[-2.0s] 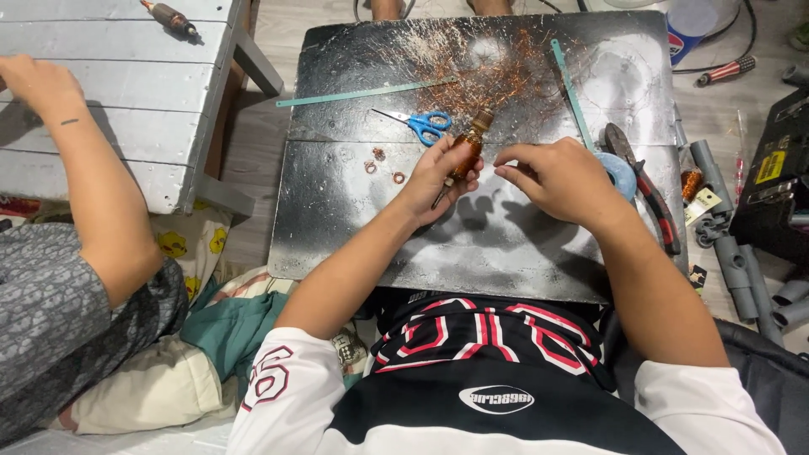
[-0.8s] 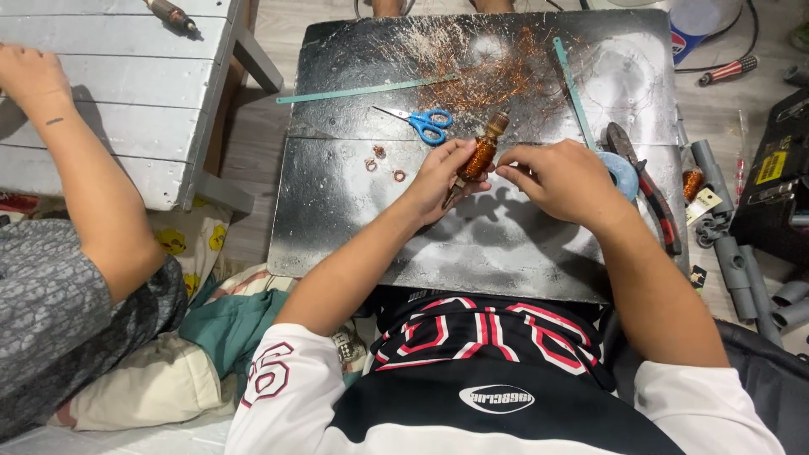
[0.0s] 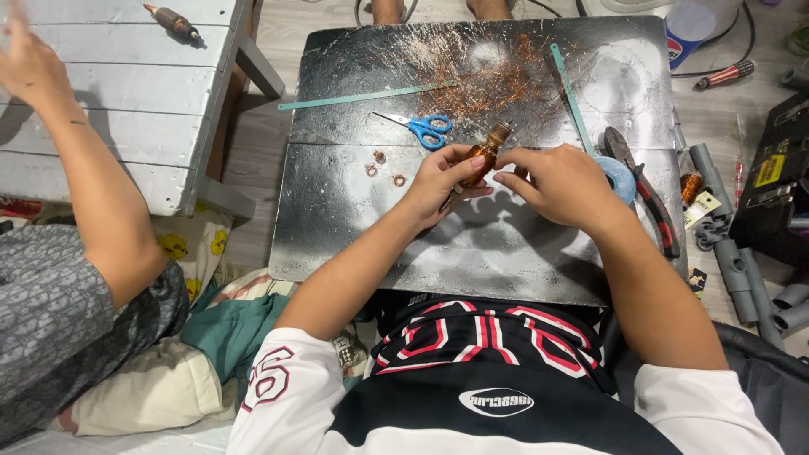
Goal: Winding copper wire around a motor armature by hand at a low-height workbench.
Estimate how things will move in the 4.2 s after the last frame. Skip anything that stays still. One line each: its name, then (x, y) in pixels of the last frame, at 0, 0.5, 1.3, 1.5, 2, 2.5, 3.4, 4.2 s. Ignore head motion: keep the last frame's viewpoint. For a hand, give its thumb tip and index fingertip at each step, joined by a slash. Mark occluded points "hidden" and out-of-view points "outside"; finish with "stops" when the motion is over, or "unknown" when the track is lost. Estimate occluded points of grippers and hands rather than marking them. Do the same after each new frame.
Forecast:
copper-wound motor armature: (479, 164) (479, 161) (469, 155) (460, 147) (449, 145) (453, 148) (452, 151) (456, 146)
left hand: (482, 157)/(481, 154) (478, 153)/(473, 150) (466, 141)/(465, 142) (451, 131)/(456, 139) (434, 126)/(457, 129) (445, 129)/(465, 136) (453, 136)/(464, 140) (454, 130)/(469, 131)
right hand: (507, 176)/(501, 165) (508, 171)/(505, 164) (531, 154)/(529, 151) (534, 159)/(534, 152) (558, 142)/(565, 143) (549, 144)/(552, 145) (534, 157)/(534, 152) (497, 179)/(490, 164)

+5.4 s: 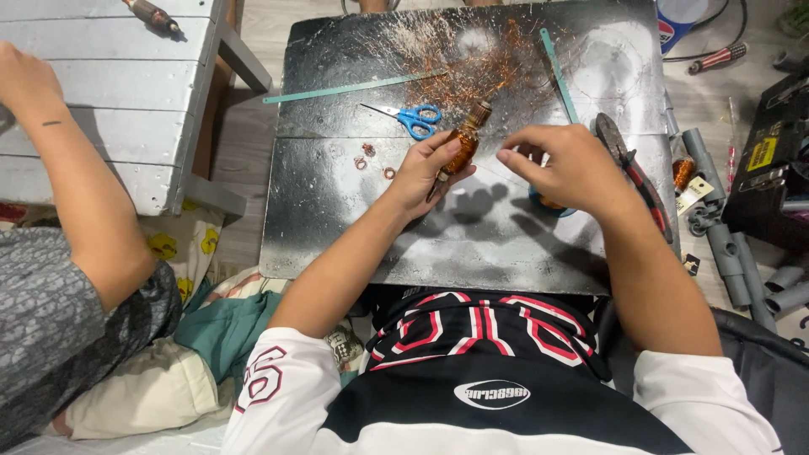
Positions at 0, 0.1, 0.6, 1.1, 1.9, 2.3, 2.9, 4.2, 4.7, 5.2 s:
copper-wound motor armature: (459, 149) (457, 147) (446, 139) (448, 144) (448, 141) (445, 140) (447, 142) (460, 143) (456, 141) (454, 140)
left hand: (456, 138)/(464, 134) (451, 136)/(461, 131) (437, 118)/(451, 123) (443, 122)/(453, 126) (445, 125)/(461, 126) (441, 121)/(459, 125) (440, 119)/(468, 127) (450, 130)/(465, 136) (450, 124)/(462, 128) (442, 120)/(460, 128)
right hand: (508, 157)/(503, 151) (518, 165)/(513, 157) (537, 128)/(540, 123) (491, 155)/(485, 144) (601, 87)/(598, 86) (590, 106)/(585, 107) (605, 101)/(609, 104) (562, 165)/(565, 155) (500, 159)/(503, 159) (518, 131)/(525, 135)

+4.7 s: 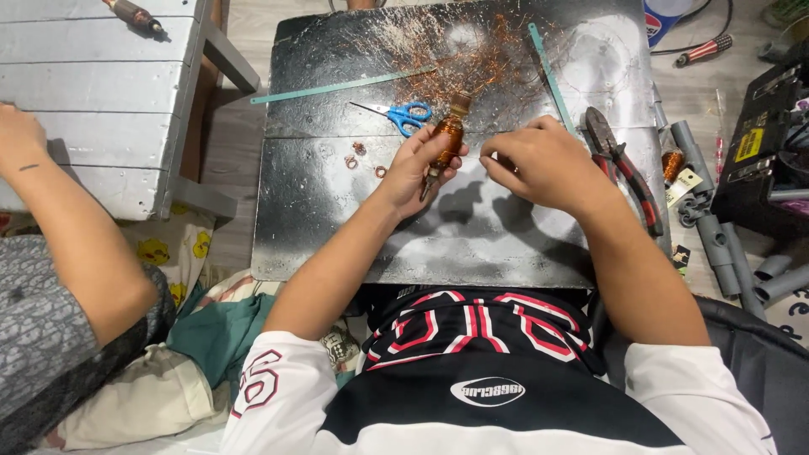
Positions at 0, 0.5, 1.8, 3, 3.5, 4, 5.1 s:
left hand: (438, 128)/(450, 131) (430, 123)/(448, 130) (451, 143)/(457, 146) (434, 129)/(447, 124) (431, 126)/(446, 131) (440, 135)/(442, 131) (435, 132)/(449, 133)
right hand: (488, 160)/(491, 161) (505, 133)/(513, 136) (475, 153)/(480, 153) (478, 165)/(477, 150) (487, 148)/(488, 144) (496, 143)/(504, 145) (482, 154)/(479, 147)

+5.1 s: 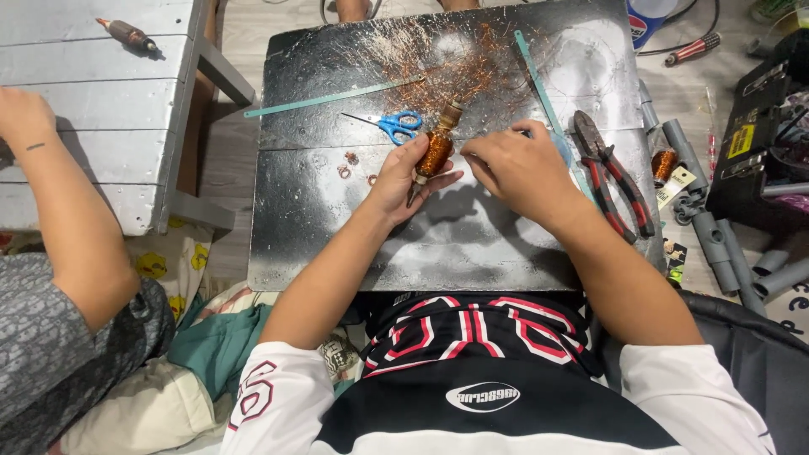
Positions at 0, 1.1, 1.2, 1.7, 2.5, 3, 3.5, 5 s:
copper-wound motor armature: (435, 153) (430, 153) (432, 152) (428, 153) (426, 153) (433, 157) (435, 154) (422, 142)
left hand: (425, 136)/(438, 137) (416, 129)/(434, 137) (416, 127)/(434, 135) (426, 136)/(429, 140) (427, 139)/(424, 149) (425, 137)/(436, 146) (421, 130)/(434, 142) (409, 127)/(424, 128)
right hand: (472, 157)/(468, 150) (499, 133)/(505, 127) (476, 148)/(477, 132) (467, 159)/(465, 151) (493, 130)/(515, 139) (466, 165)/(463, 157) (474, 163)/(474, 155) (473, 159)/(467, 149)

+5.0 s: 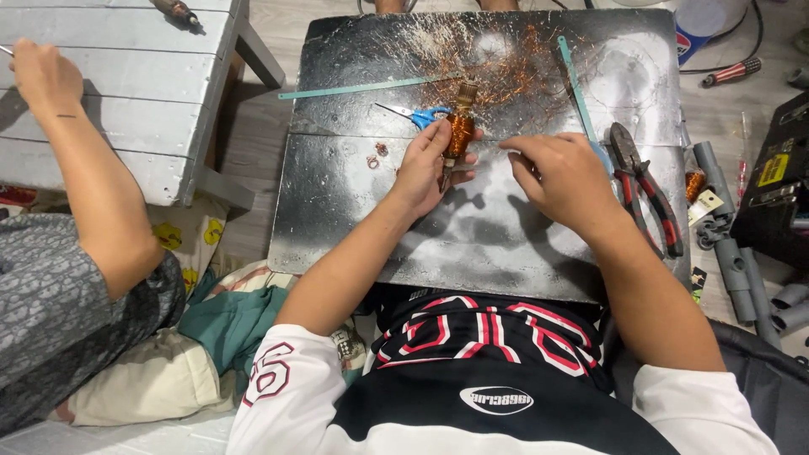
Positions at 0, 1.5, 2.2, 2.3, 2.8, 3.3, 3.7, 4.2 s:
copper-wound motor armature: (458, 135) (466, 147) (469, 150) (468, 150) (468, 151) (454, 140) (454, 140) (461, 144)
left hand: (446, 119)/(460, 121) (451, 120)/(468, 135) (458, 125)/(475, 137) (459, 126)/(476, 138) (464, 130)/(478, 136) (435, 113)/(468, 129) (450, 119)/(470, 130) (459, 121)/(480, 126)
right hand: (511, 157)/(504, 146) (514, 161)/(507, 152) (512, 162)/(507, 153) (512, 162)/(507, 153) (510, 156)/(510, 150) (543, 127)/(558, 165) (558, 118)/(574, 172) (505, 169)/(500, 157)

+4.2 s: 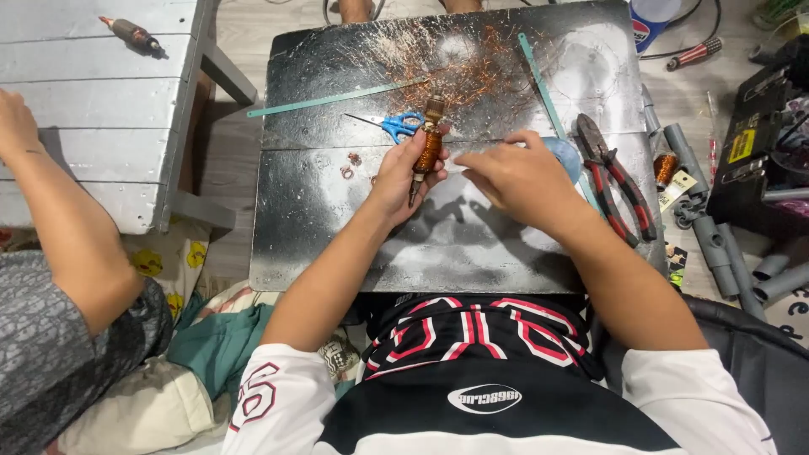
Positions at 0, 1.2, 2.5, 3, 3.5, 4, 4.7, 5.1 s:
left hand: (422, 129)/(445, 131) (439, 141)/(446, 139) (426, 140)/(442, 141) (424, 140)/(438, 140) (435, 144)/(437, 148) (411, 128)/(423, 130) (424, 136)/(427, 139) (419, 135)/(437, 142)
right hand: (471, 172)/(465, 160) (482, 161)/(474, 153) (505, 140)/(523, 160) (476, 158)/(471, 154) (476, 164)/(472, 154) (512, 142)/(522, 144) (483, 166)/(470, 148) (479, 167)/(468, 147)

